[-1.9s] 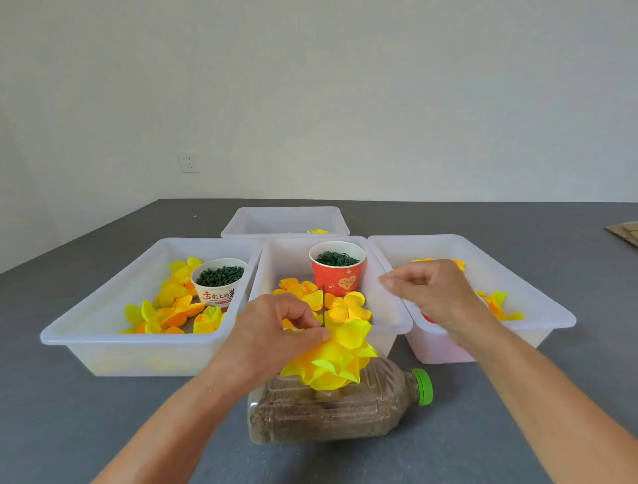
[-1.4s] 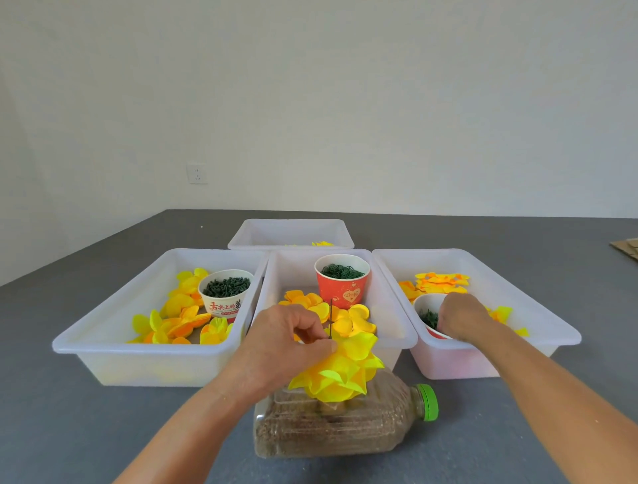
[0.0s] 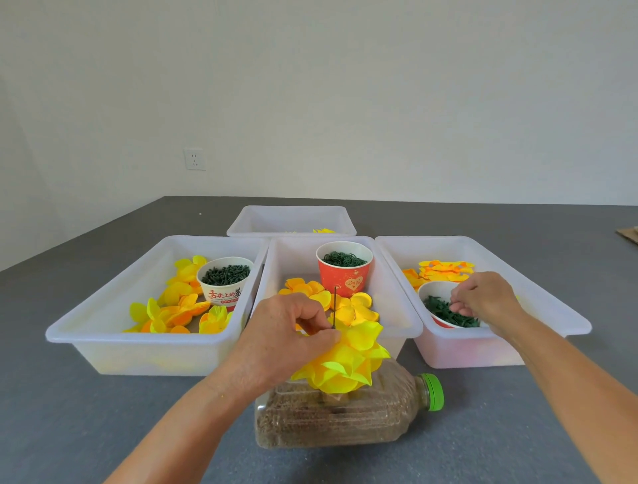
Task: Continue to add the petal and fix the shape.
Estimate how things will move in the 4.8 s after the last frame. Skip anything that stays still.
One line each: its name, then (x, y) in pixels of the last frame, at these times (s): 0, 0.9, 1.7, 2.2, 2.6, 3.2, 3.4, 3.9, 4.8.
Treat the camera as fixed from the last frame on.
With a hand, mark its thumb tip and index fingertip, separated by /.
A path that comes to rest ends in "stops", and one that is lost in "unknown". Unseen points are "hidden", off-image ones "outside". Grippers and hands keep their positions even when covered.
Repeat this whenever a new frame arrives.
green star-shaped plastic calyx: hidden hidden hidden hidden hidden hidden (462, 301) (407, 268) (333, 289)
right hand: (461, 295)/(455, 298) (437, 306)/(441, 311) (457, 305)/(452, 309) (460, 318)/(452, 318) (469, 292)/(458, 290) (466, 296)/(447, 304) (472, 303)/(451, 299) (408, 273)/(411, 263) (336, 289)/(331, 279)

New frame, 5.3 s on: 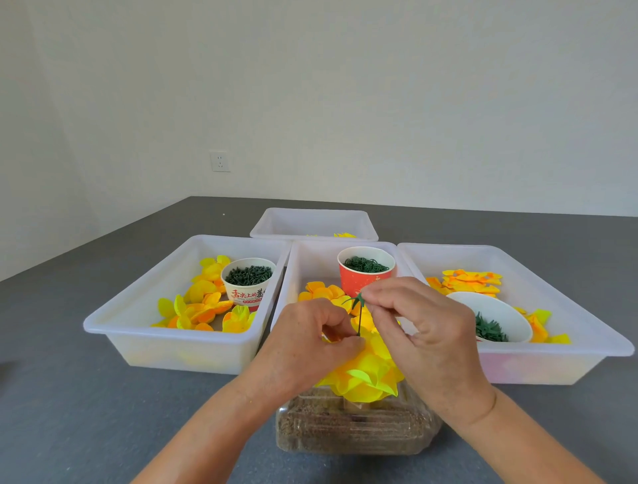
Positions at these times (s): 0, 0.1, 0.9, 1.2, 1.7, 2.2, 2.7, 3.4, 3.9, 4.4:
green star-shaped plastic calyx: (359, 299) (358, 299) (357, 300) (358, 301) (358, 330) (357, 328) (358, 337) (358, 344) (358, 344) (356, 350)
left hand: (363, 338)/(360, 347) (363, 338)/(359, 345) (364, 338)/(360, 347) (364, 338)/(360, 347) (360, 337)/(355, 346) (352, 321)/(354, 318) (355, 327)/(364, 327) (353, 338)/(358, 339) (356, 343)/(361, 336) (351, 353)/(351, 354)
right hand: (371, 299)/(364, 296) (375, 297)/(366, 293) (362, 299)/(358, 285) (365, 300)/(360, 296) (369, 328)/(365, 331) (360, 324)/(358, 326) (352, 330)/(356, 334) (355, 333)/(355, 339) (348, 338)/(358, 341) (349, 348)/(358, 352)

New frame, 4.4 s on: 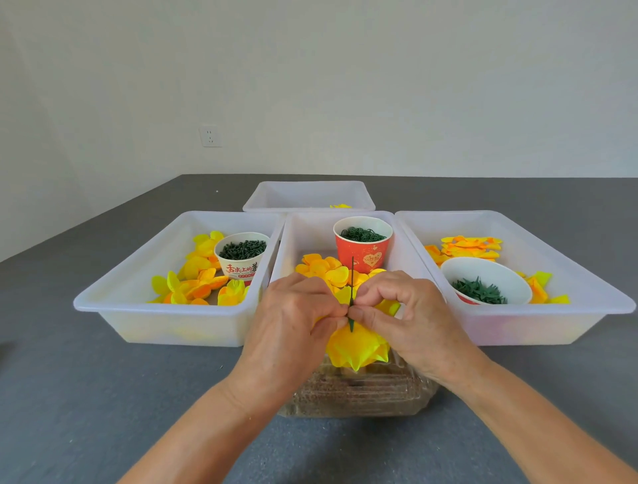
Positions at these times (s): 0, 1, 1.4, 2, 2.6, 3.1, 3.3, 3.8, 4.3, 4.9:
green star-shaped plastic calyx: (351, 316) (354, 311) (351, 308) (352, 314) (351, 313) (349, 316) (350, 315) (352, 308) (351, 302) hidden
left hand: (345, 320)/(346, 321) (340, 309)/(344, 303) (362, 317)/(363, 303) (360, 320)/(352, 304) (344, 309)/(352, 305) (344, 313)/(345, 313) (345, 314)/(350, 314) (355, 308)/(353, 310) (354, 301)/(357, 301) (358, 287)/(360, 296)
right hand: (343, 314)/(353, 318) (369, 311)/(358, 298) (348, 307)/(345, 297) (353, 318)/(351, 314) (341, 307)/(343, 311) (347, 310)/(346, 311) (348, 309)/(344, 311) (342, 317)/(342, 312) (340, 309)/(342, 310) (337, 311)/(343, 319)

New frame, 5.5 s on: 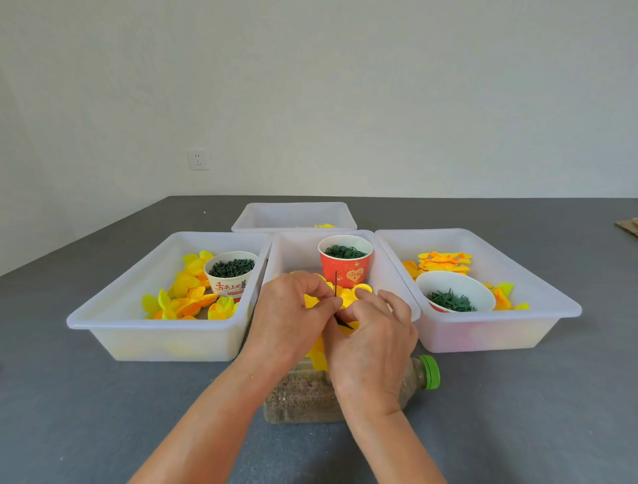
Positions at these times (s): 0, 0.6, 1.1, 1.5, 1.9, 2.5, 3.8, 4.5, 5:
yellow fabric rose: (331, 341) (332, 342) (335, 344) (334, 346) (334, 346) (334, 345) (334, 331) (338, 320) (337, 312)
green star-shaped plastic calyx: hidden hidden (329, 322) (327, 323) (330, 325) hidden (335, 314) (342, 304) (338, 296)
left hand: (340, 297)/(340, 304) (339, 299)/(339, 305) (339, 298)/(339, 301) (340, 298)/(338, 303) (339, 298)/(338, 304) (339, 298)/(338, 305) (288, 295)/(298, 291) (338, 340)/(330, 319) (341, 356)/(325, 335)
right hand: (321, 311)/(333, 331) (324, 311)/(330, 325) (321, 324)/(318, 312) (327, 325)/(322, 317) (327, 325)/(323, 316) (319, 321)/(323, 322) (329, 309)/(334, 311) (335, 298)/(338, 302) (333, 289)/(337, 292)

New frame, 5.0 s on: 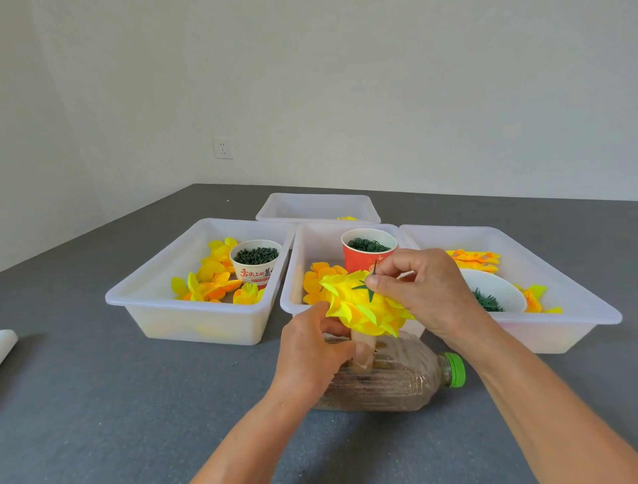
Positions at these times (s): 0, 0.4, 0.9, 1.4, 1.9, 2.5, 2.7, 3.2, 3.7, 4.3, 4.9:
yellow fabric rose: (366, 303) (364, 292) (372, 258) (399, 226) (389, 220) (359, 210) (358, 202) (353, 207) (357, 209) (350, 219) (350, 222)
green star-shaped plastic calyx: (368, 287) (365, 275) (373, 241) hidden hidden hidden (354, 214) (351, 220) hidden hidden hidden
left hand: (366, 347)/(352, 325) (372, 314)/(369, 306) (370, 320)/(366, 322) (369, 305)/(369, 316) (339, 223)/(344, 240) (336, 211)/(337, 201) (329, 185)/(332, 187) (333, 208)/(339, 212) (333, 211)/(332, 216) (331, 221)/(328, 218) (326, 219)/(330, 220)
right hand: (363, 280)/(367, 283) (360, 268)/(363, 268) (366, 231)/(370, 235) (409, 219)/(408, 219) (384, 227)/(383, 228) (360, 227)/(361, 221) (351, 218)/(351, 217) (348, 223)/(346, 223) (355, 228)/(355, 219) (350, 229)/(353, 232) (349, 229)/(350, 230)

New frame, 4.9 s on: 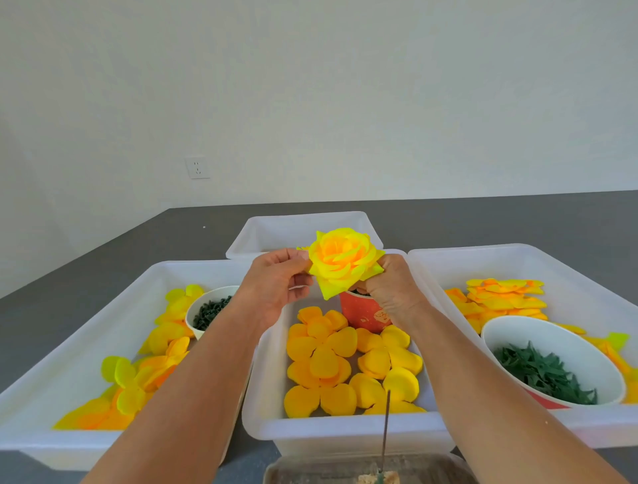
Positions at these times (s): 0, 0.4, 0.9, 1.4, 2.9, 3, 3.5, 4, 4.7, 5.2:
yellow fabric rose: (344, 259) (342, 265) (331, 280) (331, 272) (345, 260) (346, 259) (340, 262) (335, 266) (348, 249) (346, 244)
left hand: (310, 259)/(315, 262) (304, 265)/(316, 260) (307, 252)/(313, 262) (308, 263)/(311, 263) (322, 265)/(324, 259) (324, 265)/(326, 262) (305, 262)/(318, 259) (321, 254)/(317, 265) (323, 263)/(325, 270) (304, 243)/(305, 248)
right hand: (343, 268)/(345, 267) (345, 274)/(345, 269) (335, 284)/(335, 280) (333, 283)/(331, 279) (339, 281)/(340, 282) (339, 280)/(341, 282) (338, 285)/(340, 287) (335, 287)/(335, 289) (342, 266)/(348, 268) (340, 263)/(343, 264)

